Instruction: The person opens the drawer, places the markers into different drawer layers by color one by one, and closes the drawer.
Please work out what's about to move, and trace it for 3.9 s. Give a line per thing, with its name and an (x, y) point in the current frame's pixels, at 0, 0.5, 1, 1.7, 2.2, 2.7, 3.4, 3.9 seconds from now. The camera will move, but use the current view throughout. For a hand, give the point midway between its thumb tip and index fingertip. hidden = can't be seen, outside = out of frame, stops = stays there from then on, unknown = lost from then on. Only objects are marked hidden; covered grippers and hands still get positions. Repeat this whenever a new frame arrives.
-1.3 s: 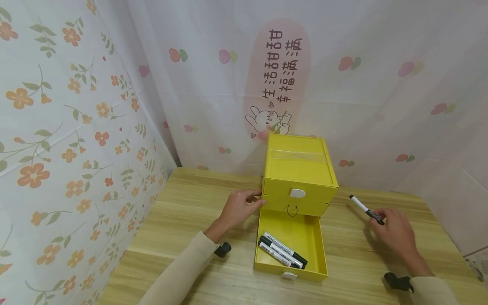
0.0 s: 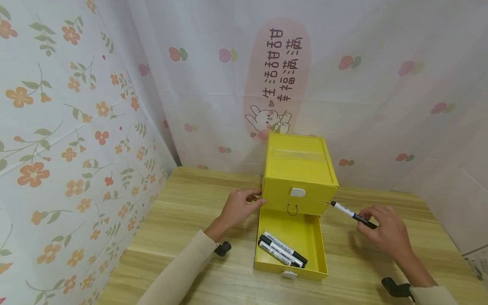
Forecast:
black and white marker: (354, 215) (350, 220) (344, 224) (319, 223) (304, 225) (290, 228) (283, 234) (281, 236)
right hand: (364, 223) (360, 227) (355, 231) (331, 229) (315, 231) (300, 233) (296, 239) (294, 241)

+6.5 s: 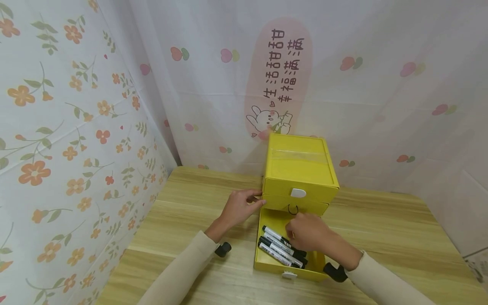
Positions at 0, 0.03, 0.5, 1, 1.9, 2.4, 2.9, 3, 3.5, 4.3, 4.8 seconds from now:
black and white marker: (281, 238) (281, 238) (281, 238) (281, 238) (281, 238) (281, 238) (281, 238) (281, 237) (281, 234) (281, 226) (282, 220)
yellow drawer with white handle: (291, 247) (291, 247) (291, 247) (291, 247) (291, 247) (290, 247) (291, 247) (291, 246) (290, 244) (290, 235) (289, 228)
right hand: (295, 242) (294, 242) (298, 243) (304, 263) (302, 285) (299, 283) (298, 281) (298, 279) (298, 275) (298, 261) (299, 252)

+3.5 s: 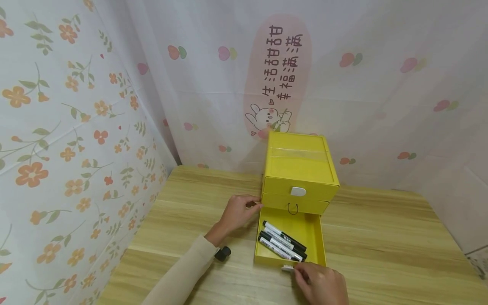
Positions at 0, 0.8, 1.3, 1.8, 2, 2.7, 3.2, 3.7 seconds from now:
black and white marker: (281, 233) (282, 225) (283, 218) (284, 213) (287, 213) hidden hidden hidden
yellow drawer with white handle: (290, 242) (290, 233) (289, 227) (290, 222) (290, 220) (289, 216) stops
right hand: (298, 273) (298, 260) (299, 251) (299, 240) (299, 237) (300, 224) (300, 221) (301, 220)

